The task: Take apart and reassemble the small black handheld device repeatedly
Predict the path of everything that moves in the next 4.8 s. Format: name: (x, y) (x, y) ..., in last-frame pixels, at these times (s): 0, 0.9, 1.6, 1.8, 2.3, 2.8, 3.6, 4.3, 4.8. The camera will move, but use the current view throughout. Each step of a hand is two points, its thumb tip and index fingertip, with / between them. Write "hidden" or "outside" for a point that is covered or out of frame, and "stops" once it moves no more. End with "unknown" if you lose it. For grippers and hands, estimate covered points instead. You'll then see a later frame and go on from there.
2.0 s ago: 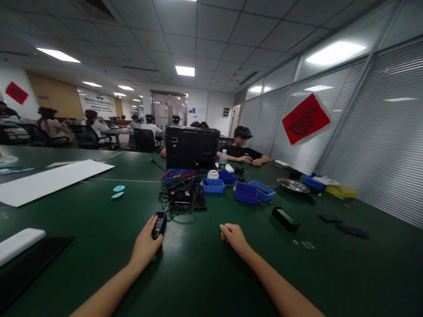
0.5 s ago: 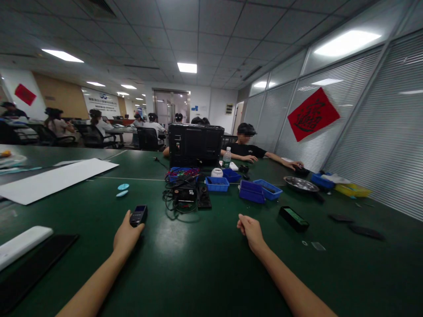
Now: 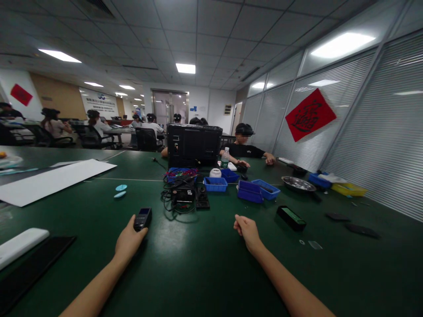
black handheld device casing: (142, 220) (182, 229) (195, 227) (197, 226) (206, 226) (223, 225) (241, 212) (220, 226) (219, 225)
left hand: (145, 225)/(133, 215) (185, 238)/(174, 220) (200, 236)/(189, 219) (202, 235)/(191, 218) (211, 231)/(200, 217) (217, 248)/(219, 223) (214, 242)/(217, 223) (218, 235)/(214, 220) (218, 239)/(221, 232)
right hand: (235, 215)/(235, 226) (233, 216)/(233, 228) (232, 217)/(232, 228) (232, 217)/(232, 229) (231, 217)/(230, 228) (224, 231)/(224, 215) (246, 210)/(249, 201) (225, 225)/(219, 225) (234, 223)/(235, 214)

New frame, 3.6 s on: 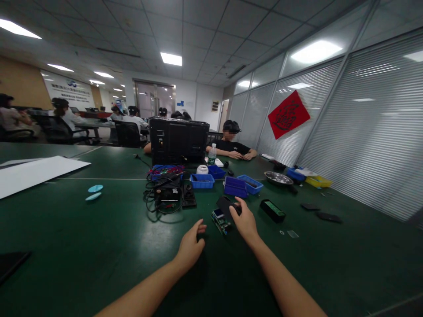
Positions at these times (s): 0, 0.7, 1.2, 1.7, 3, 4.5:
black handheld device casing: (228, 209) (207, 224) (206, 223) (208, 224) (205, 230) (210, 235)
left hand: (200, 241)/(203, 220) (205, 233)/(200, 218) (204, 238)/(208, 230) (205, 240)/(210, 233) (201, 238)/(195, 214) (204, 243)/(201, 228)
right hand: (232, 206)/(236, 197) (211, 223)/(206, 222) (221, 220)/(222, 211) (235, 210)/(234, 212) (221, 225)/(216, 214) (222, 228)/(216, 216)

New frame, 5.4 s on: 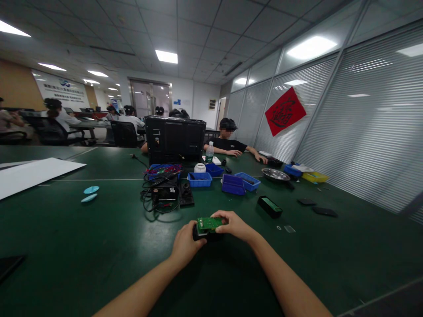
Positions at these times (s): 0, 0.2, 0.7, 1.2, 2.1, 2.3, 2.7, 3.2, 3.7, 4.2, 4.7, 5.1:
black handheld device casing: (208, 234) (207, 233) (207, 230) (212, 218) (212, 217) (218, 212) (213, 214) (214, 218) (197, 224) (191, 223) (182, 227) (157, 228)
green circuit board with small screen: (210, 225) (209, 227) (207, 228) (212, 215) (208, 219) hidden hidden hidden hidden hidden hidden hidden
left hand: (202, 241)/(198, 226) (203, 242)/(198, 227) (199, 236)/(196, 220) (197, 233)/(195, 213) (197, 233)/(196, 218) (197, 234)/(197, 218) (197, 234)/(197, 218) (197, 233)/(197, 218) (201, 233)/(194, 214) (192, 233)/(191, 212) (182, 237)/(181, 215) (158, 238)/(153, 218)
right hand: (218, 231)/(212, 220) (216, 233)/(210, 223) (216, 232)/(210, 221) (214, 221)/(218, 217) (216, 225)/(216, 209) (221, 218)/(221, 203) (213, 222)/(210, 210) (224, 209)/(220, 206) (204, 225)/(202, 220) (206, 229)/(201, 229) (216, 220)/(213, 220) (216, 220)/(213, 220)

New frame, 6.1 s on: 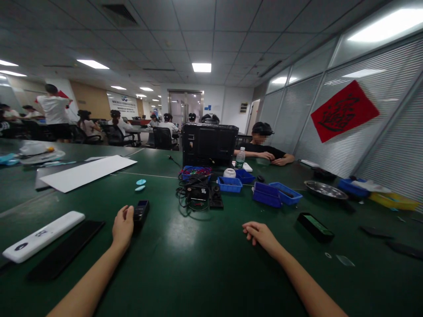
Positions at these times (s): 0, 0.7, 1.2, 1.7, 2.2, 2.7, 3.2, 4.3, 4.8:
black handheld device casing: (140, 215) (142, 211) (154, 215) (173, 224) (205, 231) (225, 230) (234, 228) (253, 219) (248, 220)
left hand: (131, 207)/(128, 207) (145, 211)/(136, 205) (156, 218)/(149, 208) (175, 229)/(170, 215) (204, 238)/(202, 221) (230, 238)/(216, 216) (227, 244)/(224, 217) (227, 242)/(227, 223) (227, 242)/(226, 223)
right hand: (247, 227)/(242, 228) (253, 230)/(247, 232) (250, 230)/(244, 234) (248, 230)/(243, 235) (246, 232)/(242, 237) (245, 233)/(239, 237) (235, 235)/(234, 219) (256, 218)/(257, 221) (253, 221)/(255, 213)

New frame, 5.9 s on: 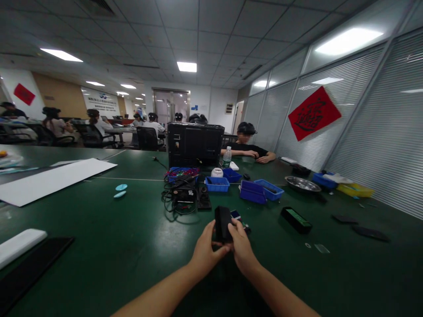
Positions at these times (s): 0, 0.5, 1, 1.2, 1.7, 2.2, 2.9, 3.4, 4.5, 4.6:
black handheld device casing: (223, 225) (219, 231) (224, 233) (224, 232) (225, 232) (225, 232) (228, 229) (230, 234) stops
green circuit board with small screen: (240, 221) (235, 219) (238, 220) (242, 219) (244, 218) (251, 217) (243, 218) (245, 218) stops
left hand: (225, 248)/(217, 221) (221, 243)/(218, 230) (226, 254)/(229, 241) (225, 254)/(230, 241) (223, 254)/(229, 241) (223, 254)/(229, 241) (229, 274)/(240, 259) (222, 236)/(219, 210) (220, 241)/(219, 224) (220, 241)/(220, 225)
right hand: (230, 223)/(228, 219) (240, 221)/(235, 219) (238, 225)/(239, 214) (244, 220)/(245, 218) (243, 223)/(245, 214) (254, 214)/(255, 214) (246, 223)/(244, 212) (247, 224)/(247, 214) stops

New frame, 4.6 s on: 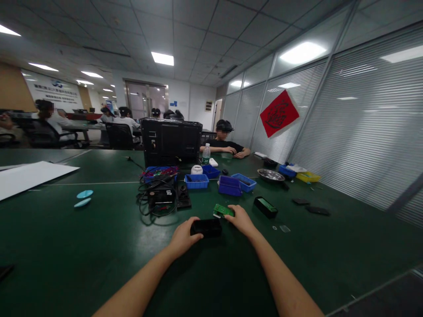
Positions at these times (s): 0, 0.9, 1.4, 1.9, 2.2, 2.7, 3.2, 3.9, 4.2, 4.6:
black handheld device casing: (206, 228) (208, 230) (207, 231) (208, 229) (206, 225) (207, 226) (207, 225) (213, 218) (214, 218) (227, 210)
green circuit board with small screen: (224, 211) (213, 216) (211, 220) (209, 224) (208, 223) (207, 221) (207, 221) (214, 215) (215, 214) (227, 207)
left hand: (200, 236)/(200, 221) (201, 237)/(201, 220) (202, 237)/(201, 220) (201, 237)/(201, 221) (197, 230)/(196, 216) (198, 230)/(202, 216) (196, 231)/(207, 222) (202, 247)/(213, 226) (198, 233)/(206, 225) (200, 234)/(207, 228)
right hand: (226, 216)/(227, 207) (220, 222)/(216, 212) (218, 227)/(213, 217) (215, 233)/(210, 219) (214, 231)/(211, 218) (213, 216)/(212, 212) (219, 221)/(208, 220) (213, 217)/(215, 216) (216, 224)/(220, 219) (228, 216)/(232, 208)

